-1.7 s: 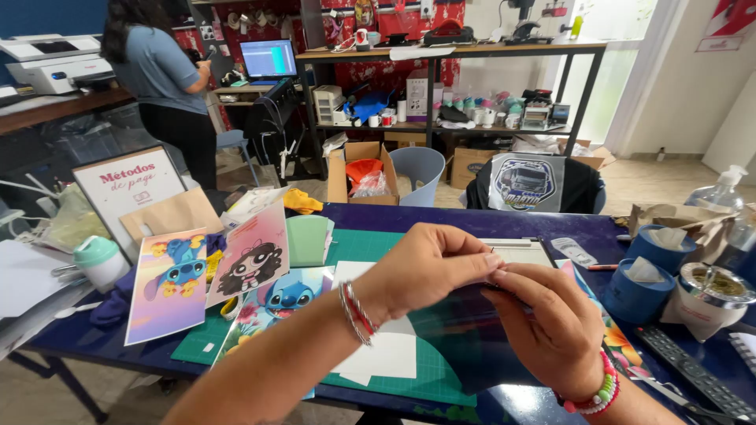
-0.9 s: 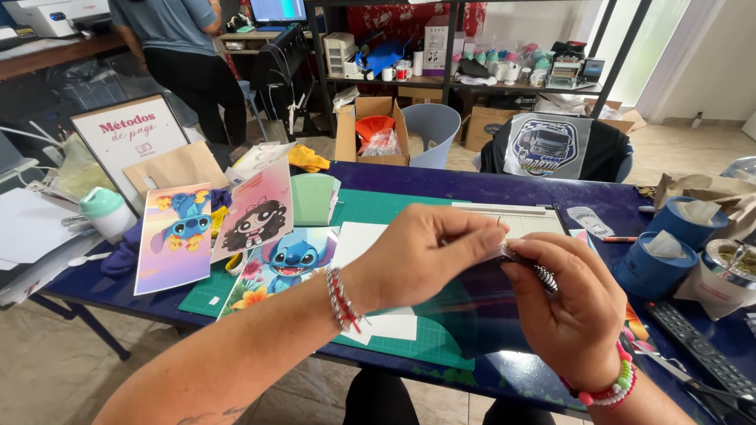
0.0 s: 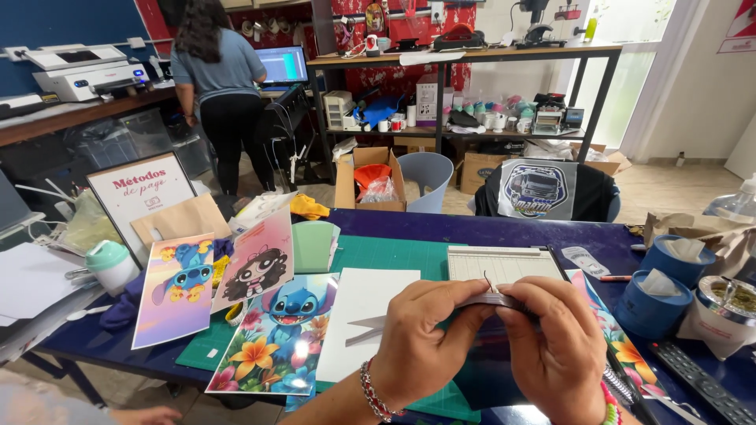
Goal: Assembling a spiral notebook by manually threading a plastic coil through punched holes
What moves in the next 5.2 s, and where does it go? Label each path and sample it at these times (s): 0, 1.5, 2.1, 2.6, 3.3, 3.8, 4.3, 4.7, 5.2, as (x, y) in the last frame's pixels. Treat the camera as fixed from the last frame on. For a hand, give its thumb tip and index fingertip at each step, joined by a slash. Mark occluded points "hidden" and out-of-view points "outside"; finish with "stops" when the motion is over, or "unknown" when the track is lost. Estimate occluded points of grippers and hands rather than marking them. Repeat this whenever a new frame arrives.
notebook with dark glossy cover: (490, 354) (480, 394) (487, 412) (449, 409) (419, 398) stops
black plastic spiral coil: (579, 333) hidden (495, 346) (454, 352) (450, 364) (446, 360) (448, 362) (438, 360) (454, 376)
left hand: (487, 307)/(487, 287) (464, 327)/(467, 291) (427, 343)/(420, 313) (414, 359)/(409, 337) (406, 358)/(408, 339) (406, 357)/(408, 338) (408, 360)/(408, 346) (398, 358)/(403, 343) (401, 366)/(402, 345)
right hand: (509, 306)/(509, 289) (481, 328)/(476, 308) (462, 339)/(452, 335) (425, 353)/(419, 336) (419, 352)/(415, 342) (409, 349)/(411, 343) (409, 351)/(412, 346) (415, 354)/(417, 350) (414, 371)/(416, 360)

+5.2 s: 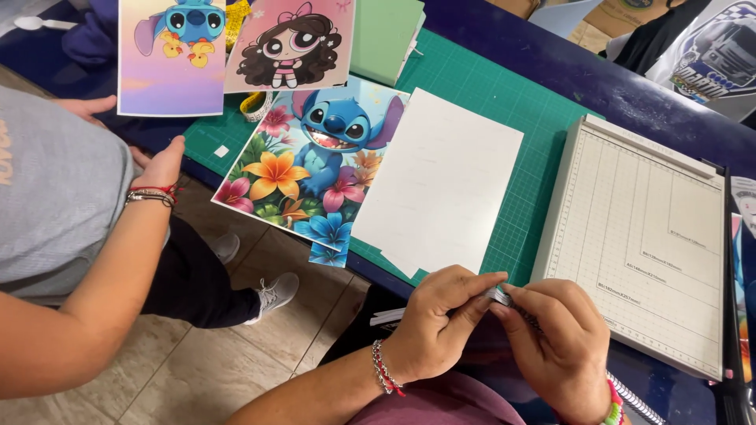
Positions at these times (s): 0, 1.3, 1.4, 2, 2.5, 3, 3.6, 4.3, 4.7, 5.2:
notebook with dark glossy cover: (502, 360) (491, 366) (494, 373) (525, 382) (528, 381) (542, 399) outside (683, 387) (685, 378) (675, 374)
black plastic spiral coil: (567, 348) (619, 377) (606, 372) (592, 388) (577, 372) (576, 373) (714, 371) (718, 317) (735, 324) (734, 328)
left hand: (490, 299)/(506, 276) (467, 303)/(470, 283) (467, 304)/(470, 286) (437, 309)/(431, 281) (444, 306)/(452, 287) (479, 321)/(489, 301) (694, 379)/(658, 338) (672, 321)/(623, 286) (674, 322)/(665, 283) (586, 297)/(624, 279)
right hand: (501, 304)/(510, 294) (506, 309)/(505, 304) (498, 314)/(500, 296) (572, 380)/(570, 341) (569, 387)/(577, 370) (556, 379)/(561, 368) (657, 362)/(645, 342) (719, 335)/(712, 298) (722, 349)/(729, 320) (754, 370)/outside

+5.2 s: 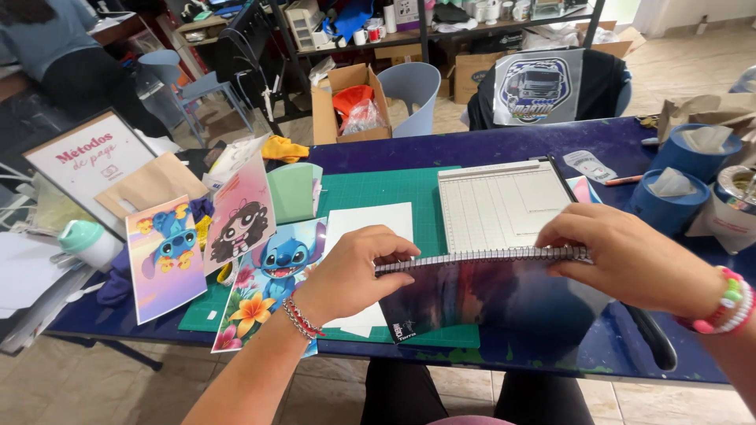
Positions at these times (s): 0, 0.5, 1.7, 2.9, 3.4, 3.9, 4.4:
notebook with dark glossy cover: (496, 299) (502, 296) (506, 300) (479, 293) (459, 289) (466, 282) (477, 302)
black plastic spiral coil: (502, 254) (517, 251) (527, 249) (462, 261) (436, 261) (469, 254) (490, 256)
left hand: (411, 280)/(417, 259) (396, 276)/(392, 261) (384, 287)/(384, 265) (382, 292)/(379, 279) (377, 291)/(376, 279) (371, 293)/(369, 278) (379, 286)/(371, 273)
right hand: (549, 272)/(543, 251) (602, 269)/(594, 246) (626, 257)/(626, 230) (377, 289)/(371, 276) (368, 287)/(359, 283) (407, 292)/(390, 251) (473, 266)/(469, 256)

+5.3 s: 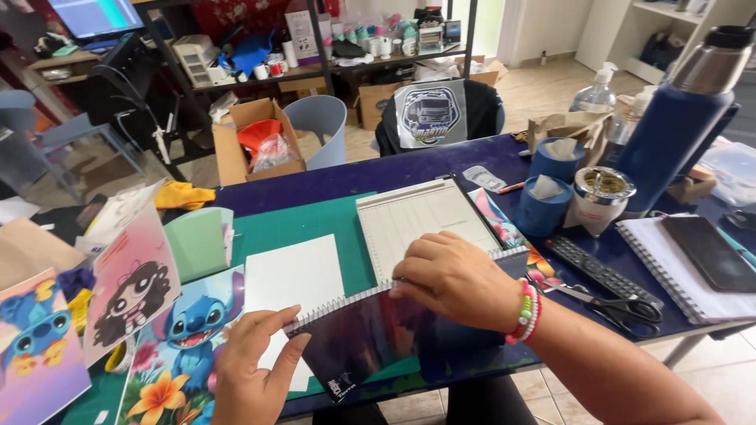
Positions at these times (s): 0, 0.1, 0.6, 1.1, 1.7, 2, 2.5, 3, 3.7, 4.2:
notebook with dark glossy cover: (408, 325) (402, 330) (416, 338) (414, 332) (419, 321) (399, 329) (408, 334) (400, 341) (405, 332) (411, 327)
black plastic spiral coil: (408, 282) (408, 281) (411, 278) (413, 270) (415, 273) (398, 272) (400, 286) (395, 292) (401, 289) (411, 287)
left hand: (304, 338)/(297, 309) (306, 332)/(299, 314) (306, 342)/(304, 327) (306, 339)/(296, 330) (308, 337)/(297, 325) (319, 332)/(307, 319) (312, 347)/(298, 330) (316, 348)/(296, 341) (317, 346)/(294, 338) (316, 346)/(297, 330)
right hand: (390, 291)/(400, 282) (389, 294)/(399, 280) (474, 276)/(467, 263) (491, 255)/(477, 243) (496, 263)/(492, 249) (386, 321)/(368, 283) (295, 359)/(289, 321) (306, 347)/(310, 326) (301, 346)/(307, 332) (303, 352)/(315, 331)

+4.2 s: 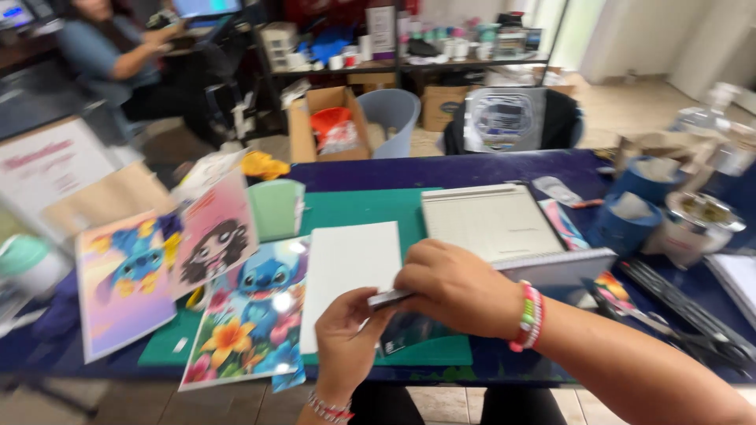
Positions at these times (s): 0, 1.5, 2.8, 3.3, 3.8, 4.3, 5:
notebook with dark glossy cover: (490, 307) (471, 309) (497, 305) (488, 309) (482, 311) (470, 313) (482, 313)
black plastic spiral coil: (502, 266) (474, 265) (511, 255) (489, 261) (483, 265) (475, 269) (492, 270)
left hand: (391, 309)/(376, 292) (376, 308)/(364, 285) (389, 300)/(381, 278) (392, 300)/(381, 275) (388, 304)/(353, 272) stops
right hand: (392, 305)/(403, 291) (541, 269)/(528, 257) (593, 269)/(593, 252) (522, 274)/(514, 234) (377, 298)/(375, 288) (382, 305)/(389, 288) (405, 297)/(398, 284)

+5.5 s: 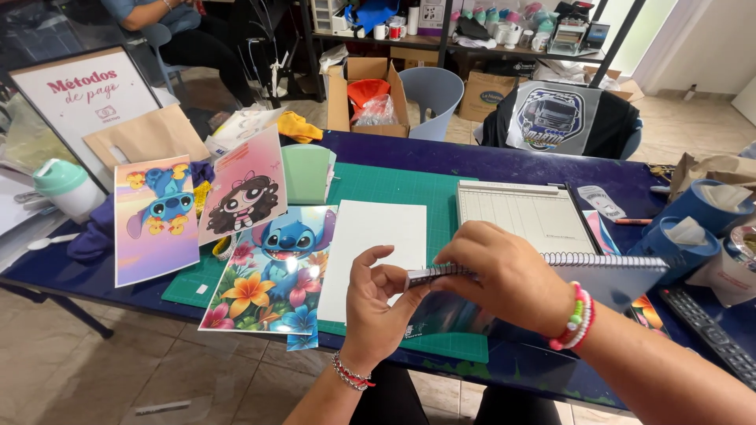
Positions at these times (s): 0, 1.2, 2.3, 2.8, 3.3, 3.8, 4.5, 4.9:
left hand: (427, 290)/(394, 252) (436, 294)/(399, 256) (429, 294)/(396, 258) (431, 294)/(398, 259) (431, 295)/(398, 262) (430, 293)/(400, 264) (425, 289)/(422, 276) (426, 292)/(424, 276)
right hand: (434, 285)/(438, 264) (436, 292)/(425, 279) (442, 289)/(428, 278) (444, 288)/(432, 266) (437, 281)/(437, 277) (434, 292)/(437, 278) (441, 296)/(433, 259) (450, 285)/(447, 264)

